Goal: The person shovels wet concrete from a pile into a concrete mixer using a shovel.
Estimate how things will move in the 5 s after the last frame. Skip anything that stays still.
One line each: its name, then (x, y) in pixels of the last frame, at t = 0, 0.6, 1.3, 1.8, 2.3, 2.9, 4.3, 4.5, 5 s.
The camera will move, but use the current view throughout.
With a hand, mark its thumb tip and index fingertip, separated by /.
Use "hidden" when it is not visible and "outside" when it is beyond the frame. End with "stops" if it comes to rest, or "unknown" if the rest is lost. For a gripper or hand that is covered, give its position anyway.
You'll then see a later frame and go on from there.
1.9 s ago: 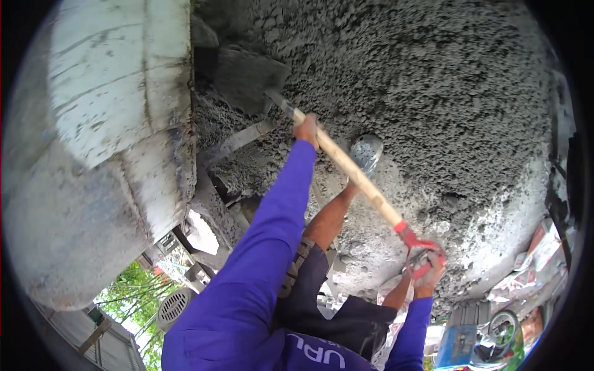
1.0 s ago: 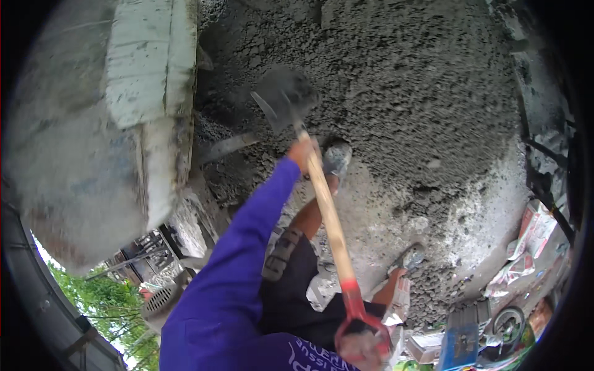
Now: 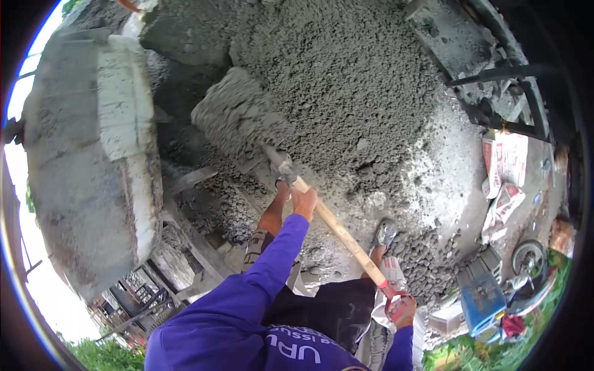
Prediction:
wooden shovel with red D-handle: (316, 204) (338, 239) (288, 185) (318, 224) (260, 167) (301, 200) (241, 181) (201, 131) (141, 76)
left hand: (310, 184)/(301, 183) (343, 226)/(343, 230) (280, 160)/(281, 164) (313, 205)/(311, 207) (260, 143)/(260, 145) (294, 180)/(293, 184) (253, 160)/(254, 163) (227, 131)/(227, 136) (179, 80)/(175, 86)
right hand: (404, 295)/(401, 292) (405, 347)/(400, 341) (361, 256)/(359, 251) (404, 323)/(403, 321) (314, 265)/(315, 264) (371, 292)/(375, 293) (352, 322)/(352, 319) (236, 178)/(231, 181) (118, 65)/(117, 80)

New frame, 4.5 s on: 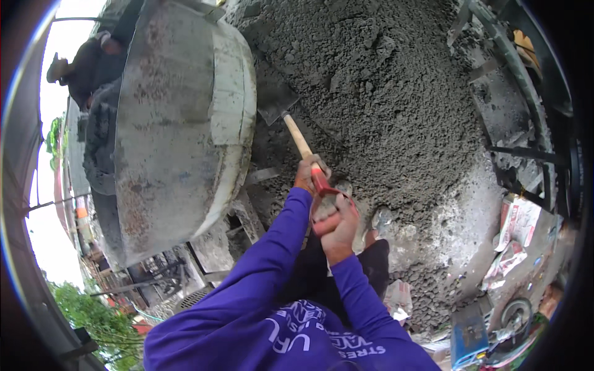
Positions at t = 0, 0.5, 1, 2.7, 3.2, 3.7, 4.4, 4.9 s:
wooden shovel with red D-handle: (304, 150) (272, 89) (294, 105) (341, 114) (352, 231) (321, 177) (324, 141) (312, 161)
left hand: (317, 152)/(316, 156) (289, 98)/(285, 102) (305, 111)/(312, 118) (324, 71)/(307, 71) (343, 208)/(342, 210) (332, 191)/(331, 195) (331, 144)/(335, 158) (305, 134)/(304, 135)
right hand: (344, 200)/(340, 201) (292, 87)/(290, 101) (340, 131)/(339, 135) (389, 237)/(383, 234) (418, 332)/(413, 332) (358, 253)/(358, 251) (383, 191)/(382, 191) (375, 231)/(376, 233)

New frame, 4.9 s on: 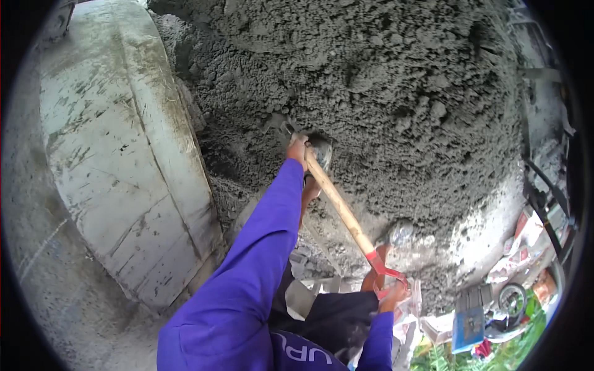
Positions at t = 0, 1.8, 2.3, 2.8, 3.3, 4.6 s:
wooden shovel with red D-handle: (322, 179) (292, 178) (275, 156) (323, 212) (381, 271) (369, 253)
left hand: (307, 132)/(306, 135) (286, 156)/(294, 157) (247, 148)/(268, 151) (315, 173)/(315, 177) (396, 278)/(390, 273) (378, 252)/(370, 249)
right hand: (400, 270)/(401, 269) (343, 290)/(350, 278) (346, 255)/(350, 249) (388, 314)/(386, 311) (403, 353)/(400, 351) (397, 352)/(394, 347)

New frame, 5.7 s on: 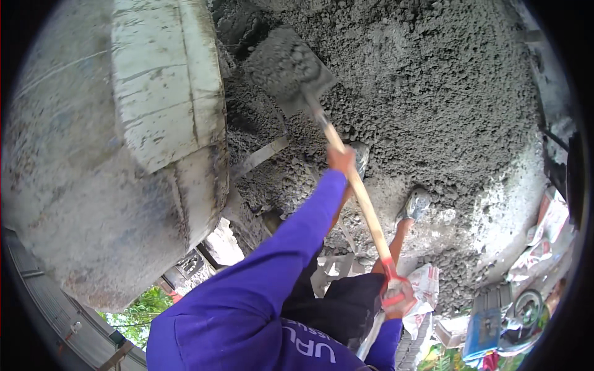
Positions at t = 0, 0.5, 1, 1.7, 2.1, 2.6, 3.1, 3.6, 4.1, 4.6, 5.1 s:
wooden shovel with red D-handle: (351, 172) (356, 215) (295, 141) (354, 205) (316, 156) (320, 124) (393, 218) (299, 146) (342, 138) (394, 225) (438, 287)
left hand: (349, 145)/(338, 143) (344, 174)/(343, 177) (275, 106)/(276, 108) (367, 193)/(361, 193) (301, 116)/(303, 121) (298, 96)/(298, 98) (394, 211)/(389, 212) (305, 111)/(304, 115) (337, 109)/(334, 111) (409, 227)/(398, 222) (453, 280)/(447, 273)
right hand: (406, 282)/(402, 281) (430, 321)/(426, 324) (364, 222)/(362, 219) (421, 321)/(423, 319) (395, 279)/(390, 278) (403, 191)/(402, 190) (435, 333)/(434, 332) (334, 273)/(333, 272) (405, 246)/(403, 244) (420, 335)/(418, 334) (483, 370)/(485, 368)

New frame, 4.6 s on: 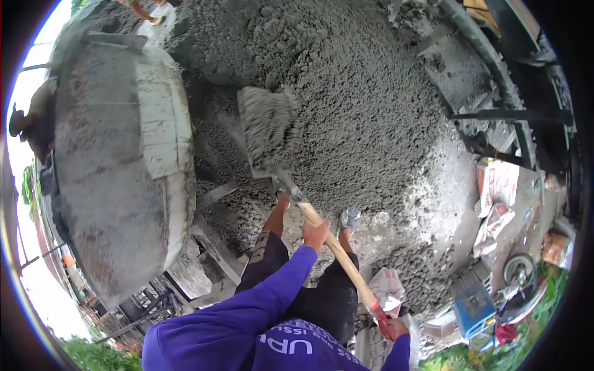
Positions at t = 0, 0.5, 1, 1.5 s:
wooden shovel with red D-handle: (318, 224) (346, 236) (505, 222) hidden
left hand: (324, 216)/(317, 216) (350, 222)/(349, 224) unknown
right hand: (388, 317)/(385, 317) (468, 313)/(470, 312) unknown

